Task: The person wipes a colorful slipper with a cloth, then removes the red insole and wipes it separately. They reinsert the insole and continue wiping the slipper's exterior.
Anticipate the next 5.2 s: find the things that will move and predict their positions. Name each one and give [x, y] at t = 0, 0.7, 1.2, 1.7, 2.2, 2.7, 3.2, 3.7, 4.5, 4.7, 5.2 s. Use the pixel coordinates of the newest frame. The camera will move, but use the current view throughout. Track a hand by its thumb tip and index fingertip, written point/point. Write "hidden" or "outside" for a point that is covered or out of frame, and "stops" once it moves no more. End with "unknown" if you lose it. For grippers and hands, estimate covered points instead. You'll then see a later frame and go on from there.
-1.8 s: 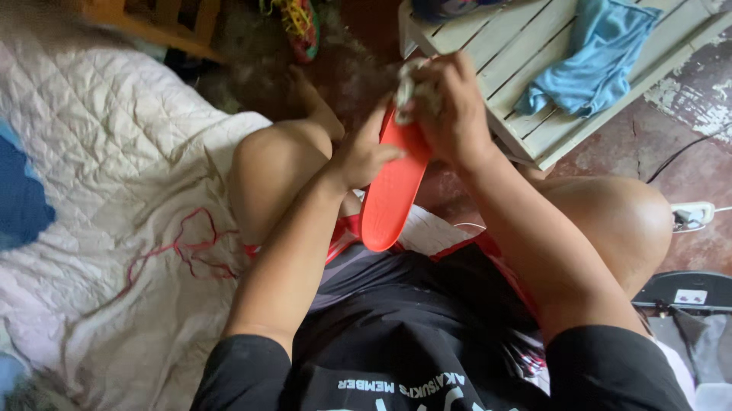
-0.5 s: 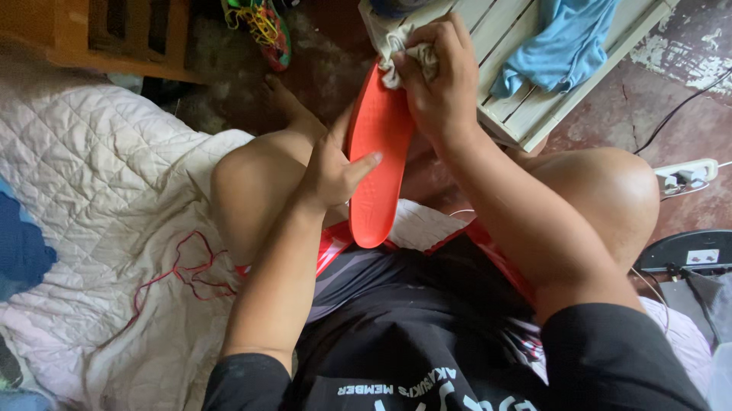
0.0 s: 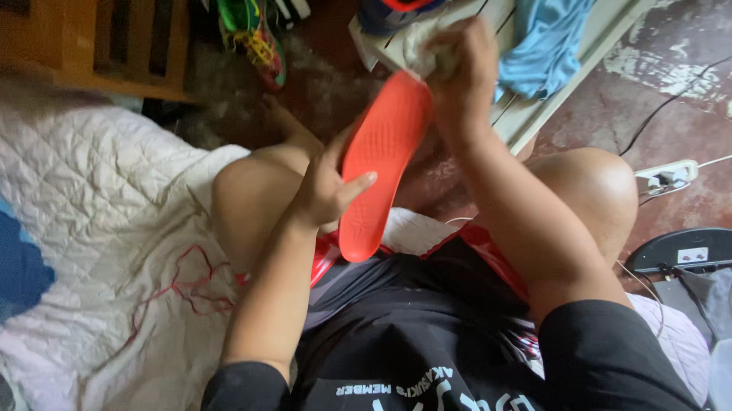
red insole: [381, 160] [321, 107] outside outside outside [344, 129] [414, 238] [386, 245] [328, 256] [317, 258] [350, 228]
crumpled white cloth: [428, 53] [454, 64] [454, 64] [454, 64] [454, 64] [454, 64] [454, 64] [454, 64] hidden hidden hidden
colorful shoe with pink tongue: [398, 14] [398, 14] [398, 14] outside outside [300, 240] [244, 258] [264, 257] [281, 249] [274, 251] [297, 244]
left hand: [373, 171]/[369, 117] [300, 104]/[309, 104] outside outside outside [252, 236]/[245, 210] [229, 291]/[212, 279] [252, 313]/[243, 285] [293, 298]/[253, 254] [276, 307]/[240, 264] [282, 293]/[273, 279]
right hand: [428, 52]/[436, 41] [394, 91]/[396, 66] [493, 16]/outside outside outside [442, 155]/[426, 109] [472, 228]/[452, 205] [439, 232]/[422, 213] [376, 256]/[365, 237] [377, 254]/[371, 238] [405, 221]/[364, 203]

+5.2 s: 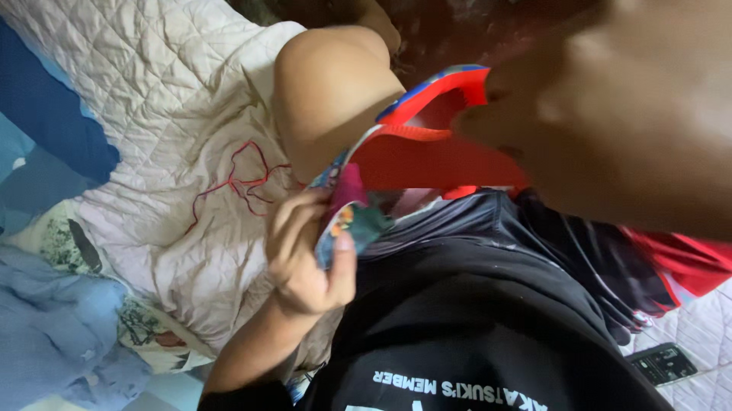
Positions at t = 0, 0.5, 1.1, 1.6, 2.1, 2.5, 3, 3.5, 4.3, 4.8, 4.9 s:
red insole: [440, 163] [393, 201] [419, 217] [386, 228] [408, 196] [388, 181] [435, 177] [418, 169] [354, 189] [374, 169] [382, 128]
colorful shoe with pink tongue: [366, 177] [335, 191] [333, 208] [315, 216] [324, 203] [324, 197] [357, 186] [360, 185] [287, 196] [351, 195] [358, 160]
left hand: [345, 237]/[334, 217] [280, 249]/[273, 243] [331, 275]/[305, 173] [352, 241]/[315, 151] [333, 235]/[294, 151] [333, 225]/[289, 147] [342, 229]/[304, 146] [342, 221]/[316, 152] [240, 209]/[225, 233] [394, 297]/[399, 256] [426, 264]/[426, 190]
right hand: [526, 163]/[466, 130] [508, 216]/[478, 191] [484, 208]/[486, 179] [400, 219]/[395, 183] [473, 227]/[465, 160] [456, 190]/[416, 151] [483, 161]/[470, 118] [472, 140]/[463, 116] [413, 253]/[420, 148] [412, 123]/[406, 63] [404, 113]/[397, 64]

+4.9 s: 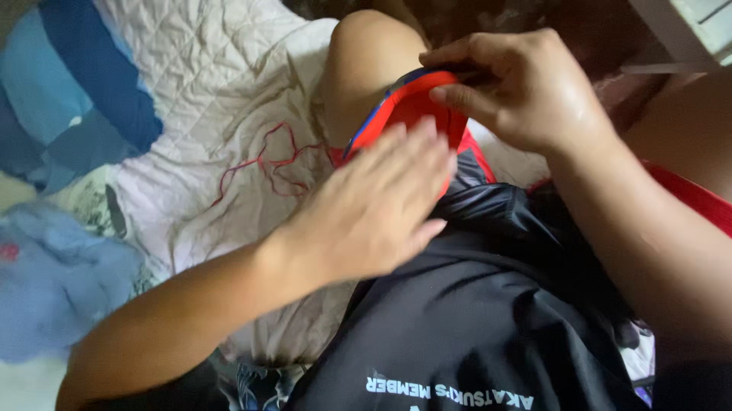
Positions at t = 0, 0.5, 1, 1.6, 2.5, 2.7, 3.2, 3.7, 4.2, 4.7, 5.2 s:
colorful shoe with pink tongue: [400, 120] [396, 149] [389, 162] [400, 136] [371, 176] [378, 160] [390, 119] [386, 122] [399, 116] outside outside
left hand: [449, 232]/[455, 160] [441, 226]/[428, 131] [427, 222]/[430, 136] [433, 195]/[425, 140] [374, 82]/[388, 71] [363, 69]/[367, 57] [370, 108]/[334, 74] [373, 146]/[340, 114] [381, 101]/[411, 97] outside outside
right hand: [439, 98]/[436, 57] [438, 97]/[435, 64] [430, 107]/[428, 83] [446, 78]/[441, 59] [451, 76]/[447, 55] [440, 81]/[447, 54] [422, 153]/[419, 65] [440, 126]/[418, 69] [453, 82]/[420, 36] outside outside

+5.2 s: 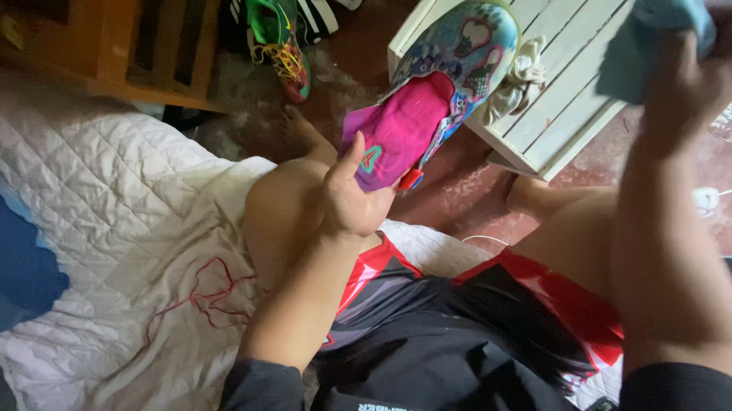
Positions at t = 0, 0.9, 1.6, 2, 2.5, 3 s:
colorful shoe with pink tongue: [426, 103] [443, 140] [461, 141] [446, 177] [435, 238] [382, 236]
light blue cloth: [652, 43] [431, 122] [429, 168] [429, 208] [494, 203] [407, 177]
left hand: [354, 136]/[387, 114] [406, 173]/[439, 150] [394, 172]/[407, 161] [397, 218]/[388, 204] [371, 270]/[348, 244] [387, 237]/[385, 236]
right hand: [675, 60]/[709, 33] [457, 132]/[449, 119] [453, 186]/[456, 179] [422, 247]/[431, 239] [552, 184]/[539, 153] [412, 183]/[423, 146]

